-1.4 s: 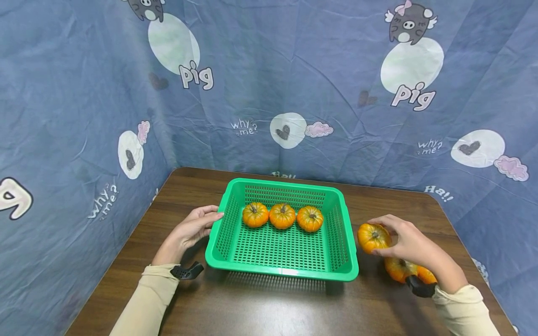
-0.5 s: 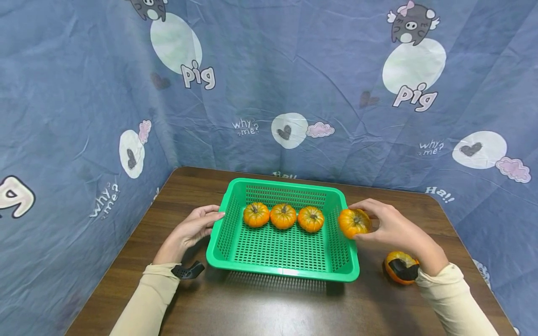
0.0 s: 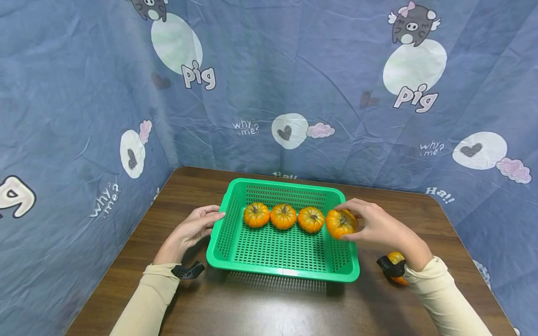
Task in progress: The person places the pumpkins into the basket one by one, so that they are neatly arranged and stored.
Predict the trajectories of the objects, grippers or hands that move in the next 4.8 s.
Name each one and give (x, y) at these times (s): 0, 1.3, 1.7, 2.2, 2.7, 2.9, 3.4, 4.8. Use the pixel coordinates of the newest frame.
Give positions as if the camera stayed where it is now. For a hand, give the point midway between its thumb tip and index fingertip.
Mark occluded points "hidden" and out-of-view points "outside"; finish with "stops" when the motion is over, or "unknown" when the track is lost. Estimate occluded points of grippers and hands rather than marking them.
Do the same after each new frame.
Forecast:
small orange pumpkin: (341, 223) (300, 230) (285, 229) (266, 236) (256, 244) (254, 244) stops
right hand: (328, 224) (287, 230) (272, 229) (254, 237) (247, 244) (245, 244) (243, 242) (259, 223)

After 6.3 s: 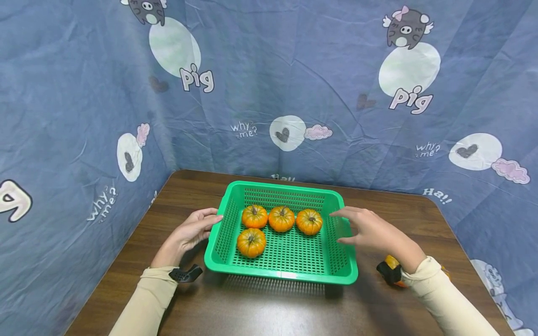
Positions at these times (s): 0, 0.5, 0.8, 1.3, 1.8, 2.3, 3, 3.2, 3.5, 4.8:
small orange pumpkin: (397, 269) (397, 269) (397, 269) (397, 269) (397, 269) (399, 269) (395, 265) (393, 263) (391, 259) (372, 237)
right hand: (325, 228) (344, 232) (357, 239) (373, 255) (382, 262) (383, 266) (379, 264) (378, 261) (376, 256) (359, 235)

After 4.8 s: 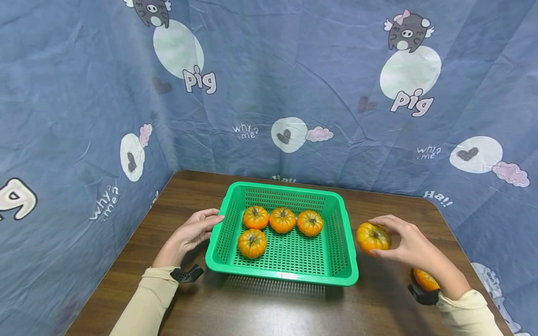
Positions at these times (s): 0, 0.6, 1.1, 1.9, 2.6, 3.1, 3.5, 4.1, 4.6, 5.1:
small orange pumpkin: (373, 238) (358, 232) (344, 231) (322, 230) (304, 234) (289, 241) (282, 245) stops
right hand: (360, 237) (345, 231) (331, 230) (309, 231) (291, 235) (278, 241) (270, 247) stops

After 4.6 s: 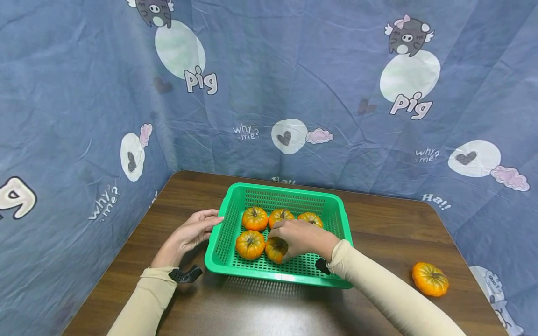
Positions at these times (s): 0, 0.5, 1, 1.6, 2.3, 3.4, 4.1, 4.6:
right hand: (267, 250) (268, 248) (274, 238) (291, 230) (314, 227) (360, 239) (395, 254) (406, 260)

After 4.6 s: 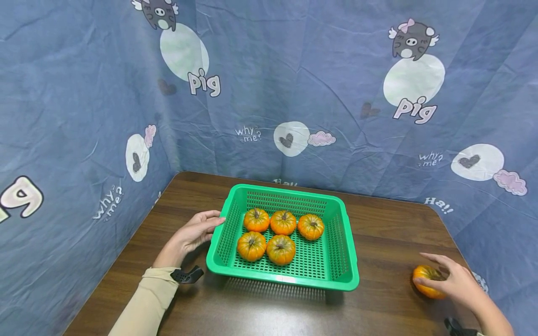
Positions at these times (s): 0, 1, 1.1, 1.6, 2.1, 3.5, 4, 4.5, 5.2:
small orange pumpkin: (431, 282) (431, 280) (431, 280) (427, 276) (416, 268) (377, 240) (361, 231) (342, 228) (320, 236)
right hand: (408, 264) (420, 274) (419, 274) (414, 269) (402, 263) (362, 237) (349, 228) (330, 228) (307, 236)

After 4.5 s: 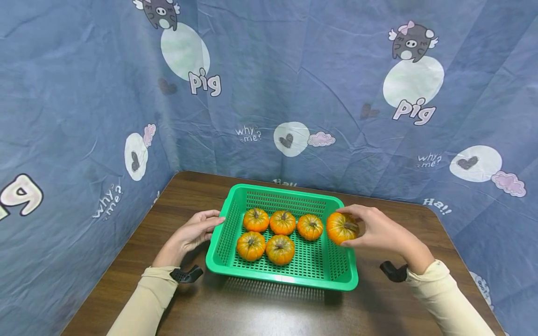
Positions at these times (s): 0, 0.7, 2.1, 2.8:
small orange pumpkin: (343, 228) (321, 236) (308, 253) (309, 254)
right hand: (330, 228) (307, 236) (301, 257) (300, 257)

